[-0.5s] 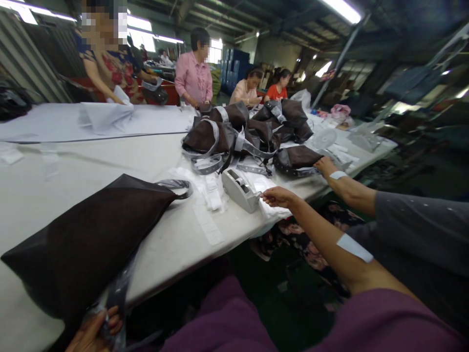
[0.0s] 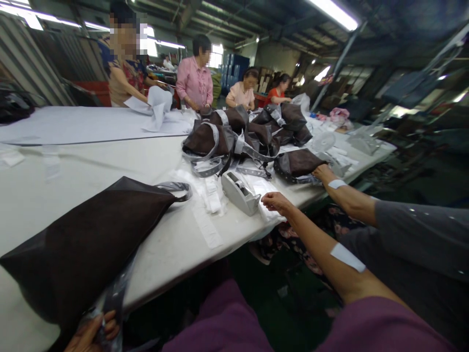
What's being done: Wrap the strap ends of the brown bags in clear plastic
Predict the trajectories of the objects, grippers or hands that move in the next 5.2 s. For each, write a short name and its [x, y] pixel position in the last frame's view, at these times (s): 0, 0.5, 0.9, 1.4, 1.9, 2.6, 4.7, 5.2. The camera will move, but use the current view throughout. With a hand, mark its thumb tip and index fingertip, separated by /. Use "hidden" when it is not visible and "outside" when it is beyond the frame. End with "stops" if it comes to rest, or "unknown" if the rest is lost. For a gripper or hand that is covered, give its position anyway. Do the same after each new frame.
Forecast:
brown bag with grey strap: hidden hidden [97, 237] [84, 247] [78, 251] [78, 248] [81, 249] [101, 243]
small piece of clear tape: [261, 200] [229, 229] [82, 334] outside [70, 349] [68, 345] hidden hidden
right hand: [261, 201]/[263, 201] [228, 232]/[228, 231] [96, 324]/[89, 331] [79, 337]/outside [82, 330]/[75, 342] [78, 332]/[73, 333] [75, 340]/[70, 341] [98, 322]/[87, 328]

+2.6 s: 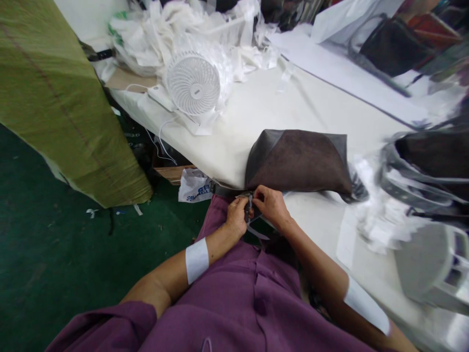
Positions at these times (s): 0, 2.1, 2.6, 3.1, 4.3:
brown bag with grey strap: [299, 161] [299, 164] [298, 168] [308, 168] [306, 167]
right hand: [256, 199]/[253, 197] [264, 206]/[260, 202] [261, 205]/[256, 201] [273, 202]/[272, 205] [263, 207]/[263, 212]

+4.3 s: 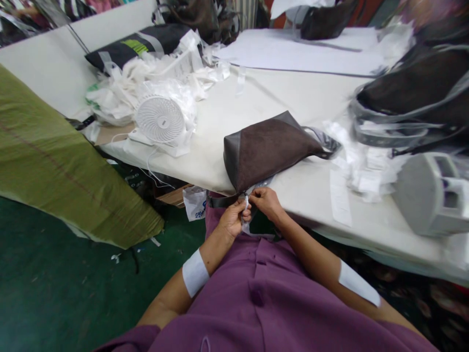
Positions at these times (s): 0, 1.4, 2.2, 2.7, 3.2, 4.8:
left hand: [250, 203]/[246, 203] [253, 205]/[252, 205] [250, 203]/[251, 202] [248, 205]/[253, 206] [254, 207]/[250, 208] [260, 209]/[261, 202]
right hand: [249, 197]/[251, 201] [255, 201]/[258, 204] [255, 200]/[257, 206] [256, 198]/[260, 206] [257, 200]/[262, 205] [262, 205]/[260, 209]

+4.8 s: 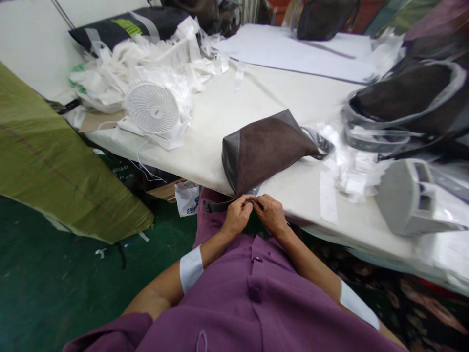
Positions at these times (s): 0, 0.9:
left hand: [252, 205]/[253, 199] [244, 204]/[244, 206]

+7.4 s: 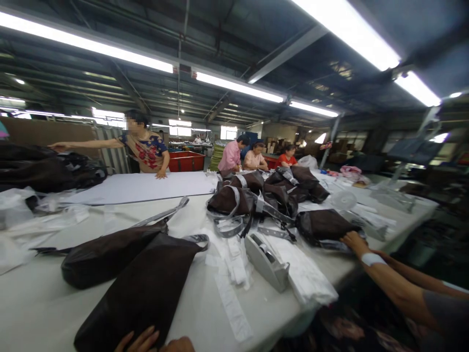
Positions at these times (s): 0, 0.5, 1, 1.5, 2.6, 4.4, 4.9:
brown bag with grey strap: [143, 291] [143, 297] [142, 303] [145, 295] [143, 291] [248, 178] [257, 180]

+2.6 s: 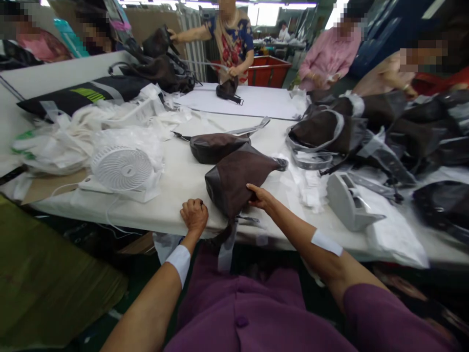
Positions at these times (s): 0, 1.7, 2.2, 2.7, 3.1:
brown bag with grey strap: [238, 179] [416, 88] [422, 97] [445, 91] [424, 92]

